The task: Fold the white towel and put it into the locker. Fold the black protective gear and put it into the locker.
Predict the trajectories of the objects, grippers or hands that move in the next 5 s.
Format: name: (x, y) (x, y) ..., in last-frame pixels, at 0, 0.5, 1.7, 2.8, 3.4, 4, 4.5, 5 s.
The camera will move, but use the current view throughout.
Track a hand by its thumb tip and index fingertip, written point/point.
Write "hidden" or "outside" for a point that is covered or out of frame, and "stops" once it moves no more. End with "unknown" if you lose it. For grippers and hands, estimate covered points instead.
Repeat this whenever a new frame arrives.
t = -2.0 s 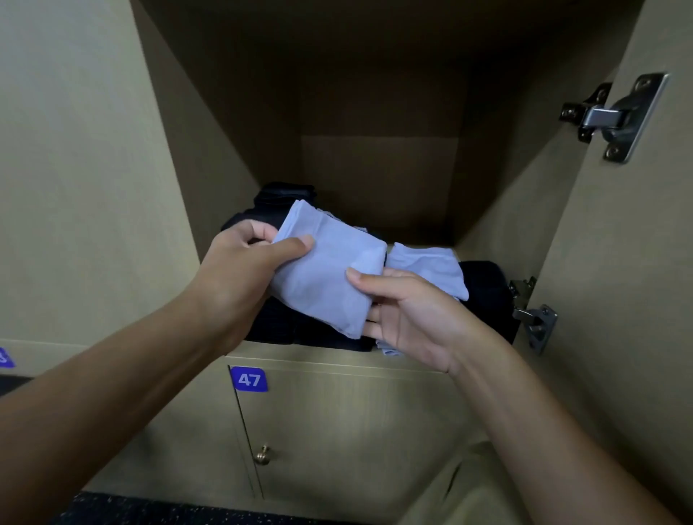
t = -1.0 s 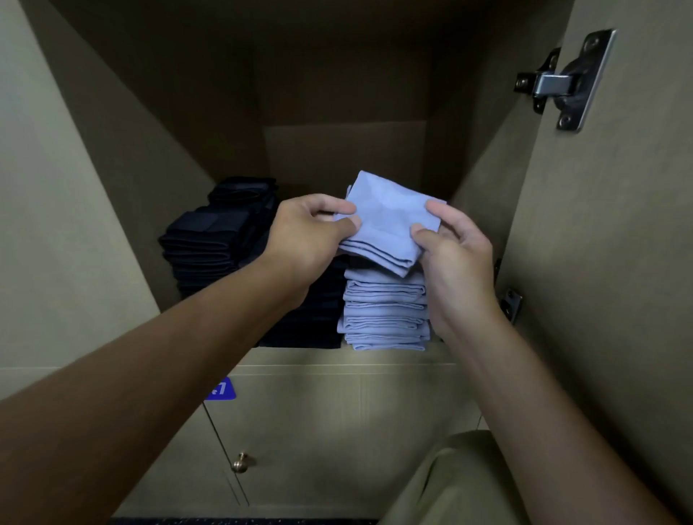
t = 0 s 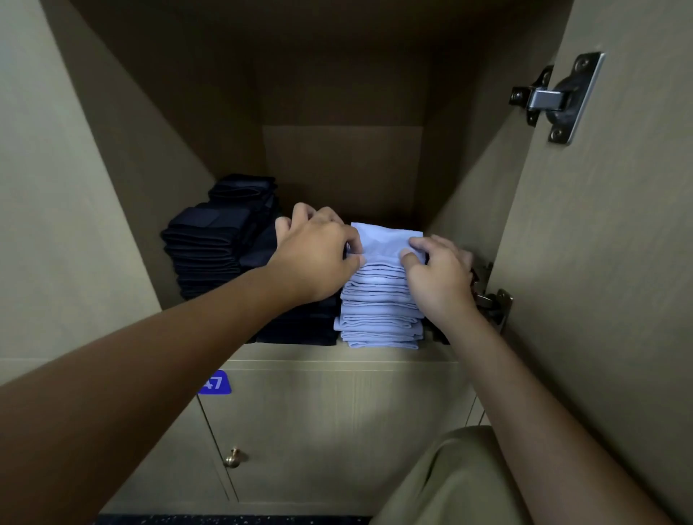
white towel: (384, 244) (402, 234) stops
left hand: (367, 252)/(362, 252) (286, 291)/(290, 289) outside outside unknown
right hand: (406, 249)/(411, 238) (347, 246)/(338, 241) outside outside outside outside outside outside

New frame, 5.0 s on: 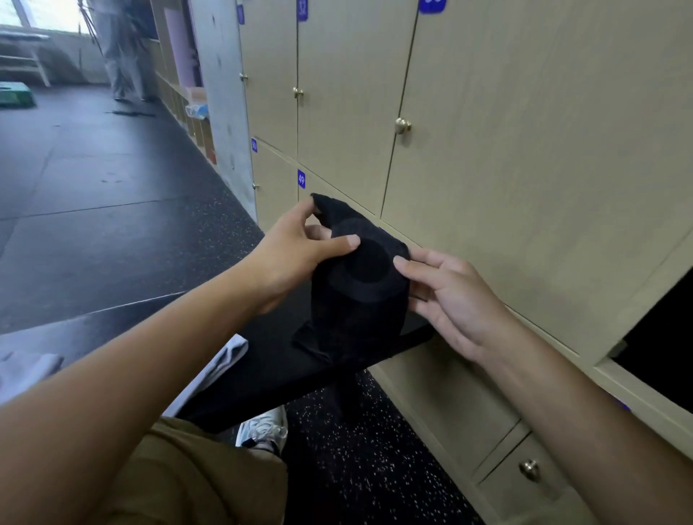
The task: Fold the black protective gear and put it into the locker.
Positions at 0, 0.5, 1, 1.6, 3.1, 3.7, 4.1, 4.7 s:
black knee sleeve: (364, 268) (390, 293) (420, 283) (456, 267) (553, 296) (627, 321) (643, 325) outside
left hand: (355, 244)/(347, 222) (379, 272)/(383, 223) (379, 245)/(391, 235) (350, 164)/(416, 245) (515, 268)/(485, 257) (621, 272)/(613, 265) (639, 281)/(628, 267) (664, 263)/(658, 269)
right hand: (393, 263)/(385, 251) (429, 291)/(413, 290) (455, 273)/(442, 248) (643, 199)/(507, 261) (589, 288)/(588, 262) (688, 317)/outside outside outside

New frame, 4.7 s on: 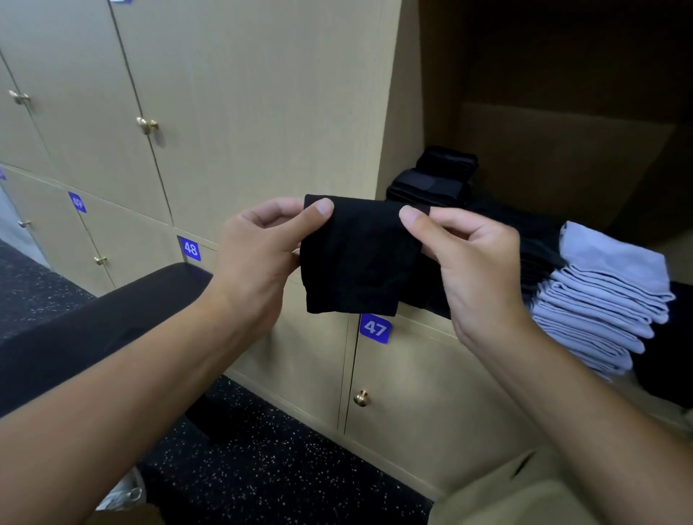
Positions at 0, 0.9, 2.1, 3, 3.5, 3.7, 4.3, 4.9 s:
black knee sleeve: (357, 254) (524, 192) (524, 210) (519, 204) (490, 211) stops
left hand: (324, 210)/(327, 216) (474, 175)/(460, 138) (506, 216)/(487, 206) (497, 210)/(474, 194) (473, 207)/(453, 208) (419, 226)/(401, 234) (287, 254)/(287, 263) (99, 329)/(90, 316)
right hand: (407, 216)/(409, 219) (567, 183)/(586, 173) (524, 214)/(525, 218) (530, 210)/(545, 203) (508, 202)/(519, 202) (472, 196)/(479, 183) (432, 191)/(433, 192) (178, 309)/(175, 295)

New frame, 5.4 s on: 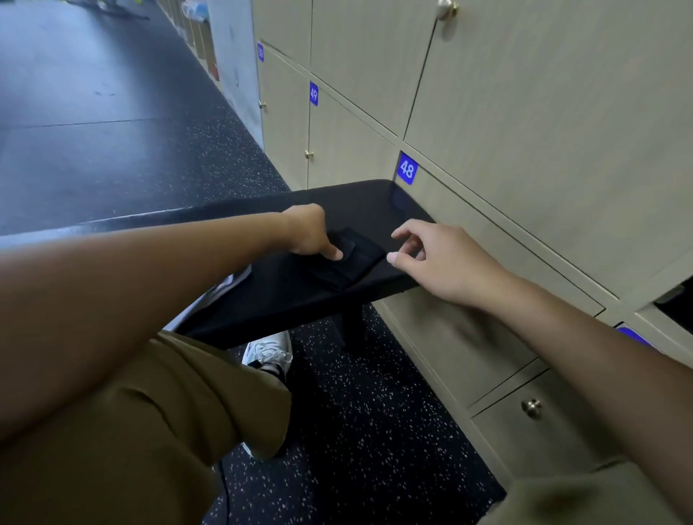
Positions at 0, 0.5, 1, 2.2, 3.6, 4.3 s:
black wrist wrap: (346, 260) (388, 212) (550, 215) outside outside outside
left hand: (344, 256)/(314, 250) (382, 212)/(371, 210) (528, 174)/(487, 184) outside outside (447, 239)/(443, 215)
right hand: (388, 252)/(392, 237) (415, 224)/(420, 228) (602, 203)/(590, 183) outside outside (518, 220)/(513, 222)

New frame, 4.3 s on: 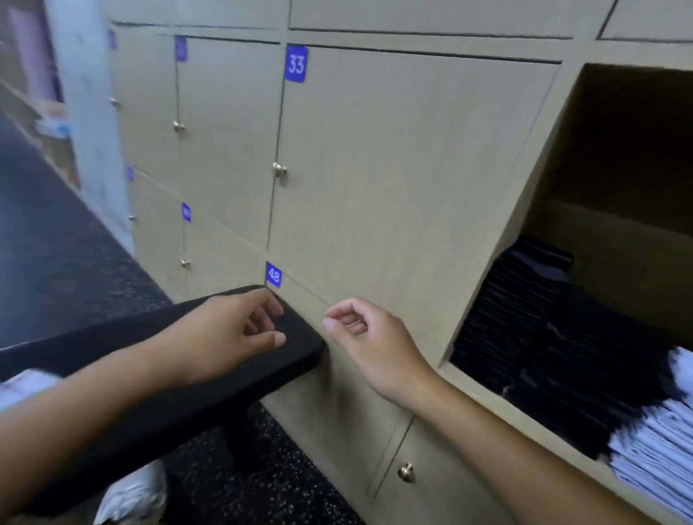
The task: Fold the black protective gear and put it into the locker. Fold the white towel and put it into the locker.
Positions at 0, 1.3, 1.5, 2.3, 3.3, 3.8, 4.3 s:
white towel: hidden outside outside (147, 370) (196, 372) (311, 337) (427, 345)
left hand: (284, 342)/(280, 324) (19, 419)/(26, 397) (50, 378)/(54, 376) (177, 315)/(176, 320) (214, 286)/(226, 321) (300, 296)/(275, 328) (405, 321)/(382, 324)
right hand: (328, 322)/(327, 323) (203, 366)/(206, 361) (198, 366)/(201, 363) (177, 334)/(159, 347) (222, 313)/(217, 341) (349, 319)/(329, 314) (460, 326)/(459, 320)

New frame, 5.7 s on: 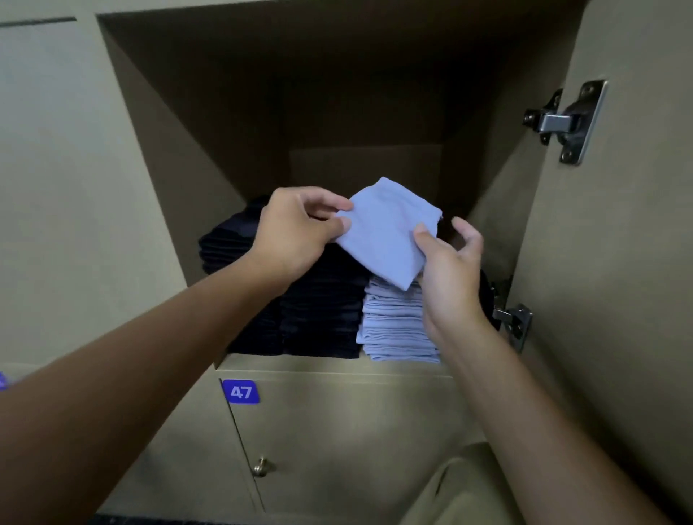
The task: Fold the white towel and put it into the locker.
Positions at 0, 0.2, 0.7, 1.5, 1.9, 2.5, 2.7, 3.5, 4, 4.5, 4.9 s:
white towel: (388, 231) (398, 232) (407, 244) (400, 258) (396, 254) (407, 257) (407, 257) hidden hidden hidden hidden
left hand: (344, 222)/(351, 208) (358, 226)/(367, 207) (384, 239)/(389, 237) (389, 267)/(387, 250) (383, 263)/(381, 260) (252, 273)/(253, 282) (148, 307)/(147, 321) outside outside outside outside
right hand: (420, 228)/(446, 216) (425, 243)/(436, 219) (446, 252)/(440, 233) (419, 257)/(423, 248) (403, 260)/(396, 251) (314, 272)/(309, 267) (226, 308)/(221, 304) outside outside outside outside

